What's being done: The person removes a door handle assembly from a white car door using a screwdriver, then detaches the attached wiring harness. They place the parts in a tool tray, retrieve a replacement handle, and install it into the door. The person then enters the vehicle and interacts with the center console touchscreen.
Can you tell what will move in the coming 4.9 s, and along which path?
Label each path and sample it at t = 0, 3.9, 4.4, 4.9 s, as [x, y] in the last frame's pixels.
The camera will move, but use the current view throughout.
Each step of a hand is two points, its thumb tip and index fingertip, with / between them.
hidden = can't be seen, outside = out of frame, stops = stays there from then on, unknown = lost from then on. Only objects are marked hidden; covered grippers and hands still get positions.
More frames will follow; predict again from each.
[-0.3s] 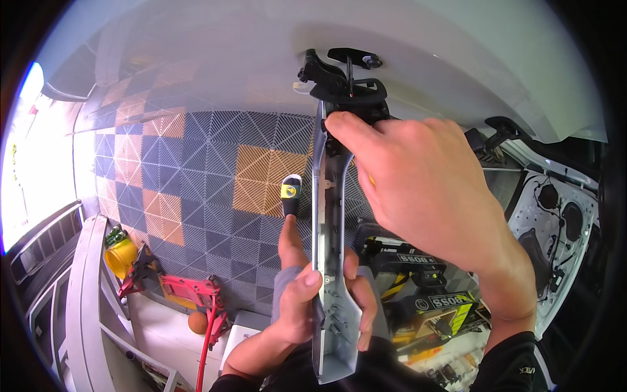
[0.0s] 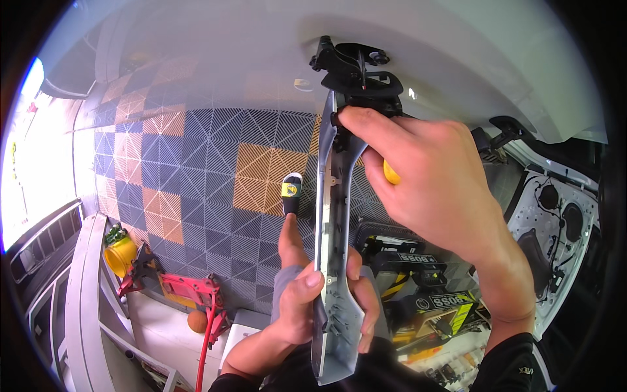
white door handle cover: [335, 240] [327, 227] stops
left hand: [307, 267]/[353, 270] [310, 252]/[338, 257] [311, 252]/[340, 255] [317, 245]/[345, 248]

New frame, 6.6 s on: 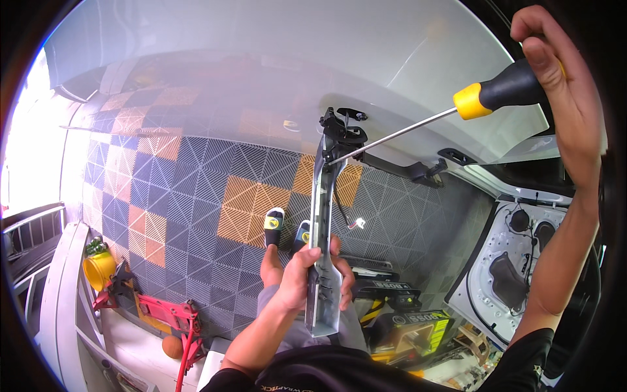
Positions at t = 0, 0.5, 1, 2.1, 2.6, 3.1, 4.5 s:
black and yellow screwdriver: [465, 105] [465, 100] [461, 101] [464, 83] [463, 84] [461, 86] [482, 95]
left hand: [317, 244]/[335, 250] [317, 245]/[336, 251] [317, 246]/[338, 252] [312, 249]/[334, 253] [304, 243]/[327, 251] [302, 241]/[328, 249] [306, 248]/[333, 251]

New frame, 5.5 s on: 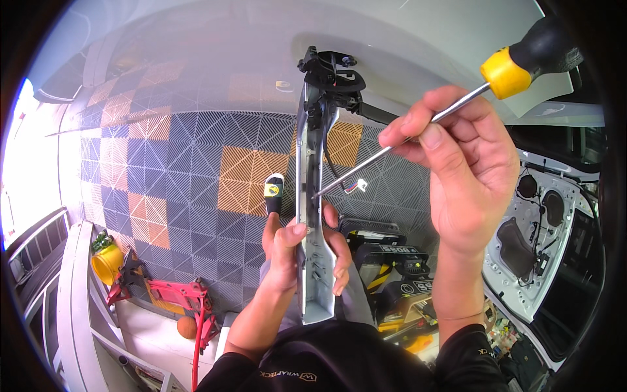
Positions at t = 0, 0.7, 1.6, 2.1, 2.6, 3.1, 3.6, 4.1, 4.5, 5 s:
white door handle cover: [311, 204] [310, 202] [308, 201] [317, 200] [314, 189] [277, 185] [250, 210] [181, 297] [149, 308] [308, 377]
black and yellow screwdriver: [495, 80] [520, 83] [331, 68] [329, 53] [343, 65] [377, 57] [315, 91] [315, 85] [387, 216] [392, 343]
black wired door handle base: [345, 90] [345, 90] [336, 100] [343, 96] [357, 98] [361, 85] [340, 106] [315, 108] [323, 108] [323, 108]
left hand: [297, 215]/[328, 220] [295, 220]/[329, 222] [302, 217]/[327, 229] [308, 214]/[335, 231] [300, 216]/[326, 228] [259, 212]/[295, 226] [234, 248]/[271, 255] [174, 323]/[210, 320] [143, 324]/[178, 327] [280, 382]/[294, 379]
right hand: [436, 124]/[428, 92] [471, 130]/[465, 101] [323, 103]/[336, 80] [326, 99]/[339, 79] [351, 103]/[363, 78] [354, 113]/[370, 90] [320, 111]/[340, 103] [321, 106]/[336, 96] [371, 212]/[387, 206] [381, 348]/[378, 340]

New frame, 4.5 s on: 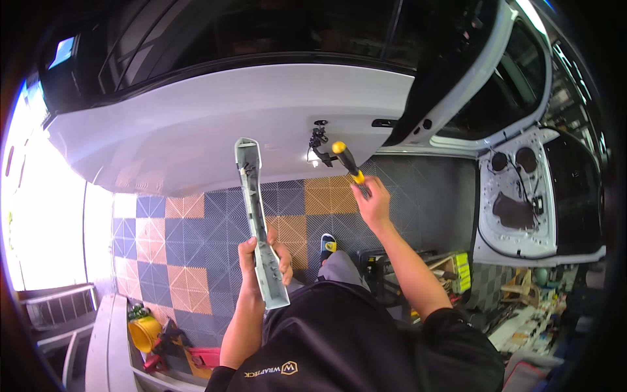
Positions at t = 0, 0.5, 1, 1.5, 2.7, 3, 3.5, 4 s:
white door handle cover: [256, 221] [345, 237] [419, 274] [456, 283] [448, 273] [448, 278] [453, 314] [432, 270]
black and yellow screwdriver: [356, 174] [419, 291] [424, 319] [431, 289] [462, 307] stops
left hand: [249, 233]/[268, 240] [329, 238]/[338, 254] [407, 273]/[407, 285] [448, 276]/[448, 295] [459, 306]/[447, 286] [452, 311]/[443, 290] [429, 318]/[440, 300] [426, 277]/[421, 280]
right hand: [354, 187]/[361, 182] [413, 302]/[409, 297] [416, 322]/[413, 320] [420, 295]/[421, 292] [439, 301]/[434, 298] [436, 300]/[432, 306] [408, 279]/[406, 273] [416, 306]/[406, 306]

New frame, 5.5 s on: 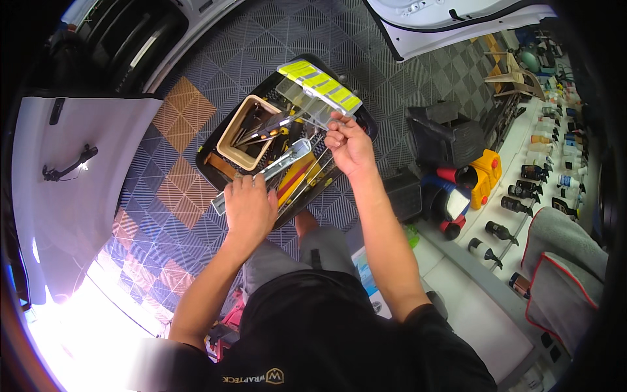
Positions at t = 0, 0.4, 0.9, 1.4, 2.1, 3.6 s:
clear parts organizer with yellow-green labels: [318, 93] [323, 95] [322, 100] [315, 99] [230, 118] hidden
left hand: [273, 187]/[262, 176] [297, 82]/[304, 66] [301, 78]/[306, 70] [292, 94]/[297, 85] [133, 218]/[134, 213] [74, 168]/[74, 164]
right hand: [338, 122]/[334, 113] [344, 117]/[337, 114] [333, 109]/[330, 115] [332, 157]/[326, 154] [199, 202]/[196, 197] [80, 173]/[71, 159]

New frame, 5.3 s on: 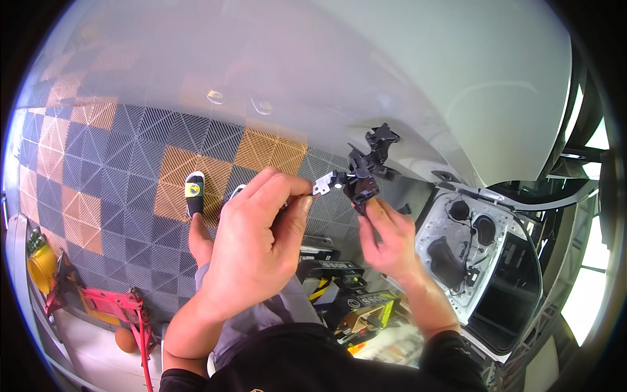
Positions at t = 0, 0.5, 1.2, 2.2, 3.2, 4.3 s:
black wired door handle base: [364, 178] [367, 171] [359, 182] [345, 187] [323, 188] [314, 184]
left hand: [304, 202]/[305, 196] [318, 190]/[315, 168] [334, 192]/[332, 146] [296, 175]/[299, 158] [285, 170]/[280, 158] [284, 179]/[280, 162]
right hand: [364, 220]/[359, 200] [375, 212]/[368, 184] [382, 215]/[363, 185] [385, 245]/[364, 203] [358, 243]/[336, 200] [346, 233]/[330, 193]

